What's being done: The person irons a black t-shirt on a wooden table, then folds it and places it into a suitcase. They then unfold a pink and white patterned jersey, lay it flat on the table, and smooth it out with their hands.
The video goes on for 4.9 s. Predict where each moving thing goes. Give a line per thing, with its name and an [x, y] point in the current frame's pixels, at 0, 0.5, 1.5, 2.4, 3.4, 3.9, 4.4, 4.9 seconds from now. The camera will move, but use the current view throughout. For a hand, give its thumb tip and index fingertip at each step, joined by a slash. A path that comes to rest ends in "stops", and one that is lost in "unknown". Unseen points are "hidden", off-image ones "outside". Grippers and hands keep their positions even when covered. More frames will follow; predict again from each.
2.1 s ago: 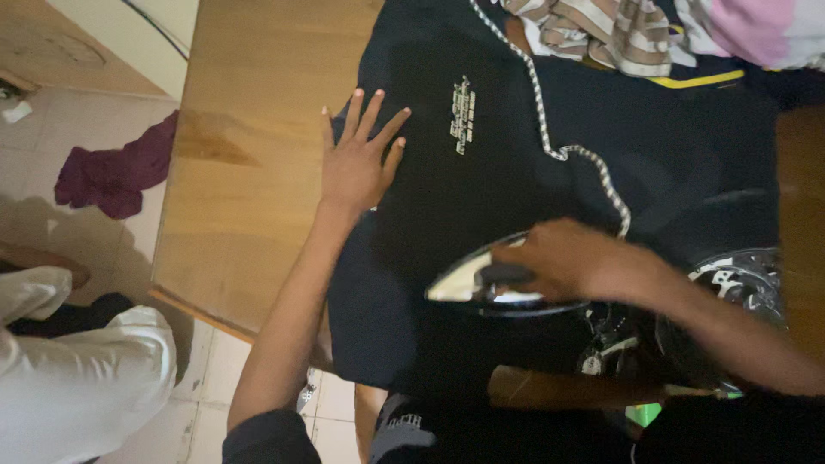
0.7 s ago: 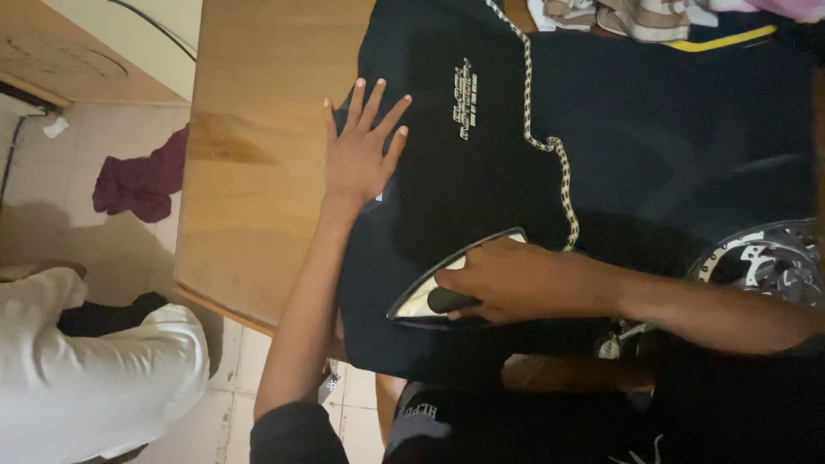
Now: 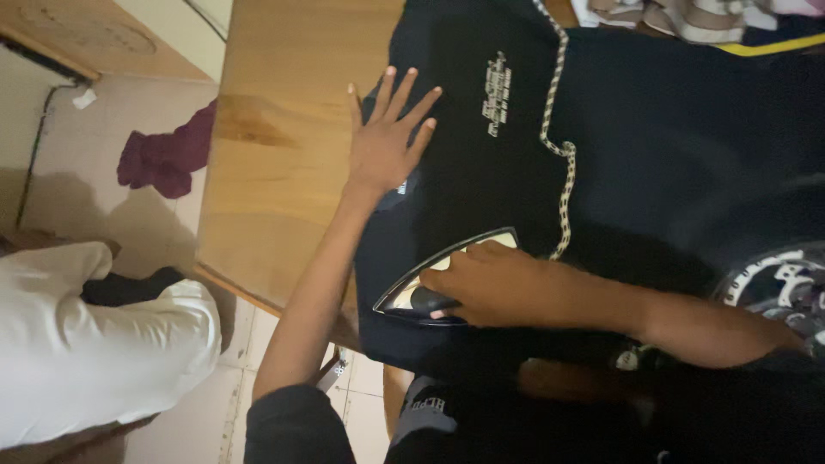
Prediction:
black and chrome clothes iron: [454, 286] [658, 157] [681, 183] [719, 168] [721, 88] [686, 77] [658, 91] [654, 64]
left hand: [431, 124]/[437, 89] [443, 95]/[444, 69] [565, 83]/[568, 45] [563, 83]/[564, 44] [561, 86]/[560, 47] [563, 83]/[566, 42] [555, 77]/[553, 37] [554, 80]/[547, 36]
right hand: [443, 321]/[431, 281] [640, 147]/[652, 132] [678, 191]/[664, 171] [710, 168]/[688, 143] [712, 73]/[741, 30] [679, 51]/outside [652, 69]/[671, 30] [647, 47]/[677, 13]

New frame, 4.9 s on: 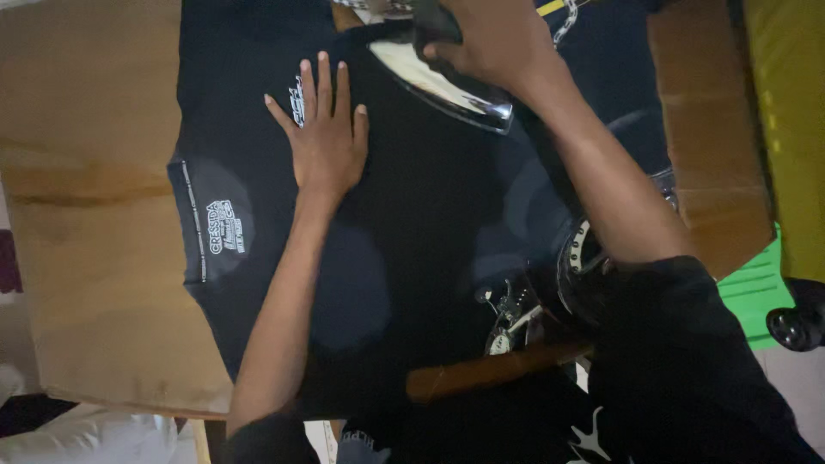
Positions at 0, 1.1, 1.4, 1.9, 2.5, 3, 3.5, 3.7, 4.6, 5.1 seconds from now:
black and chrome clothes iron: [445, 71] [421, 67] [424, 94] [425, 92] [426, 96] [426, 74] [430, 86] [433, 80] [430, 80] [461, 109]
left hand: [359, 107]/[339, 64] [348, 102]/[325, 67] [344, 92]/[332, 57] [343, 86]/[319, 44] [341, 85]/[314, 44] [337, 82]/[309, 40] [337, 85]/[308, 43] [337, 87]/[310, 47] [340, 88]/[313, 46] [337, 83]/[311, 39]
right hand: [430, 57]/[446, 18] [401, 46]/outside [410, 76]/[415, 25] [406, 75]/[412, 18] [409, 76]/[418, 16] [412, 63]/[419, 2] [416, 77]/[421, 19] [415, 63]/[436, 22] [405, 57]/[425, 10] [436, 109]/[456, 74]

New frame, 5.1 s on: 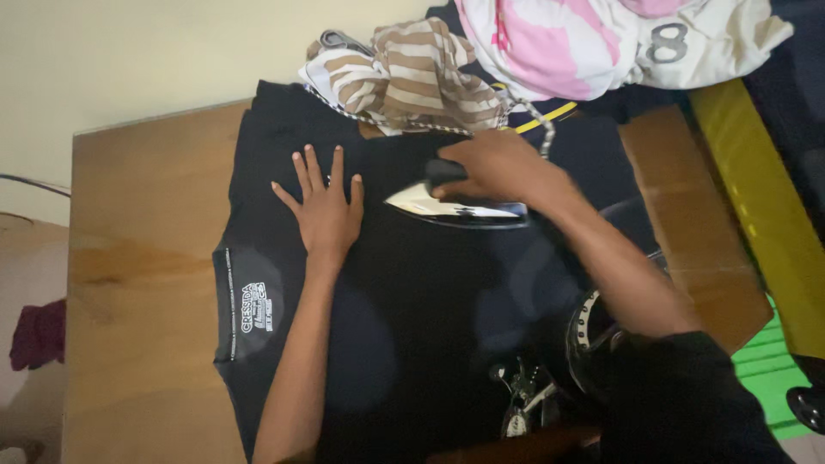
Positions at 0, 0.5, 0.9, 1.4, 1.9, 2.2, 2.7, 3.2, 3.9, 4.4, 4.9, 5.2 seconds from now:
black and chrome clothes iron: [459, 197] [540, 192] [535, 215] [573, 266] [598, 245] [620, 202] [616, 176] [629, 205] [640, 229] [653, 256] [632, 291] [655, 309]
left hand: [356, 180]/[336, 149] [364, 182]/[363, 160] [439, 190]/[435, 161] [440, 186]/[438, 158] [442, 183]/[439, 156] [443, 185]/[440, 159] [441, 184]/[439, 157] stops
right hand: [438, 198]/[453, 170] [529, 194]/[541, 167] [523, 231]/[537, 197] [557, 305]/[574, 279] [618, 263]/[638, 202] [642, 200]/[672, 148] [633, 172]/[659, 120] [640, 178]/[675, 114] [637, 212]/[663, 145] [657, 243]/[682, 176] [637, 292]/[641, 227] [668, 321]/[654, 256]

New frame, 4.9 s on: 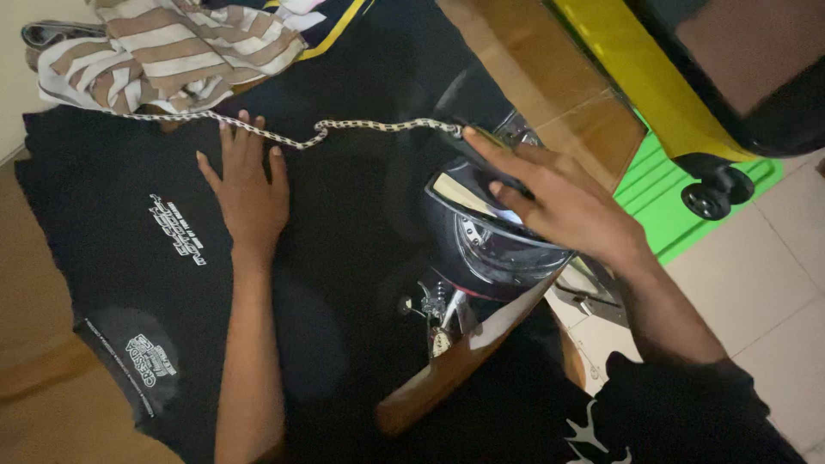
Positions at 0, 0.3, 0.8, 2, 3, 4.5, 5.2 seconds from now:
black and chrome clothes iron: [492, 197] [522, 204] [435, 126] [417, 80] [368, 133] [384, 207] [443, 204]
left hand: [275, 150]/[259, 120] [277, 151]/[261, 120] [275, 154]/[253, 127] [278, 156]/[249, 130] [276, 156]/[246, 130] [279, 152]/[248, 128] [283, 153]/[253, 131]
right hand: [500, 194]/[474, 128] [539, 209]/[502, 151] [421, 108]/[397, 37] [402, 49]/outside [347, 104]/[323, 49] [371, 178]/[350, 104] [424, 165]/[406, 107]

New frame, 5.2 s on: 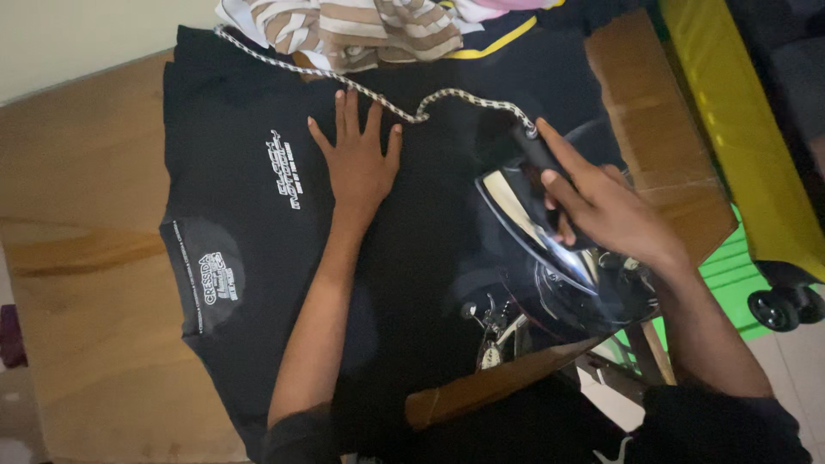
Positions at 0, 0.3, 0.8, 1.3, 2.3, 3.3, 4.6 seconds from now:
black and chrome clothes iron: [544, 219] [535, 145] [565, 186] [524, 197] [167, 109] [98, 95] [123, 75]
black printed t-shirt: [415, 235] [415, 235] [415, 235] [415, 235] [413, 278] [399, 270] [412, 275]
left hand: [397, 128]/[376, 100] [395, 125]/[376, 94] [400, 132]/[380, 99] [281, 127]/[252, 98] [297, 240]/[267, 215] [240, 200]/[192, 173] [225, 132]/[204, 134]
right hand: [542, 178]/[540, 120] [548, 103]/[553, 49] [580, 160]/[584, 99] [527, 201]/[532, 120] [151, 105]/[69, 37] [69, 72]/outside [237, 111]/[219, 92]

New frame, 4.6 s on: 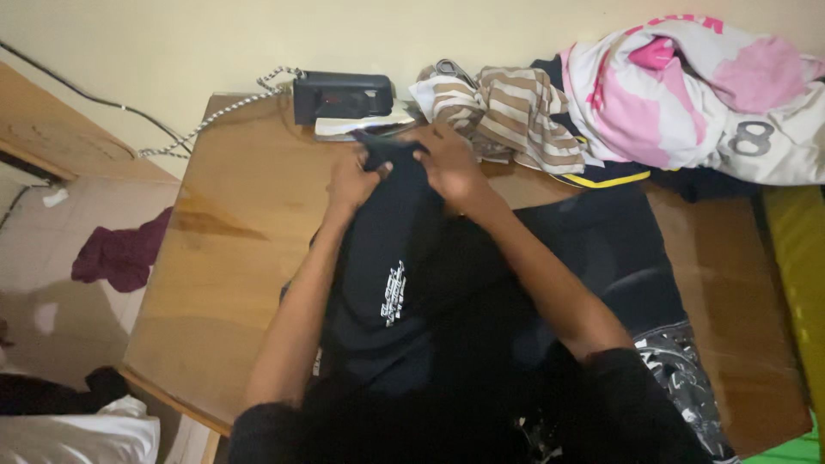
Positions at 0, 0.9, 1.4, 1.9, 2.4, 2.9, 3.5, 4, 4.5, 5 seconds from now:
black printed t-shirt: [483, 342] [463, 332] [463, 334] [469, 329] [477, 327] [471, 325] [487, 308] [496, 290] [492, 305] [492, 305]
left hand: [391, 167]/[374, 162] [298, 171]/[308, 143] [334, 263]/[344, 252] [315, 306]/[333, 289] [353, 212]/[352, 196] [336, 190]/[343, 177] [431, 239]/[423, 202] [449, 215]/[444, 179] [400, 290]/[411, 260] [293, 451]/[338, 399]
right hand: [417, 157]/[413, 141] [392, 143]/[386, 131] [421, 246]/[420, 230] [423, 309]/[428, 291] [445, 209]/[444, 186] [463, 188]/[459, 170] [594, 257]/[591, 223] [610, 237]/[612, 202] [538, 308]/[533, 269] outside

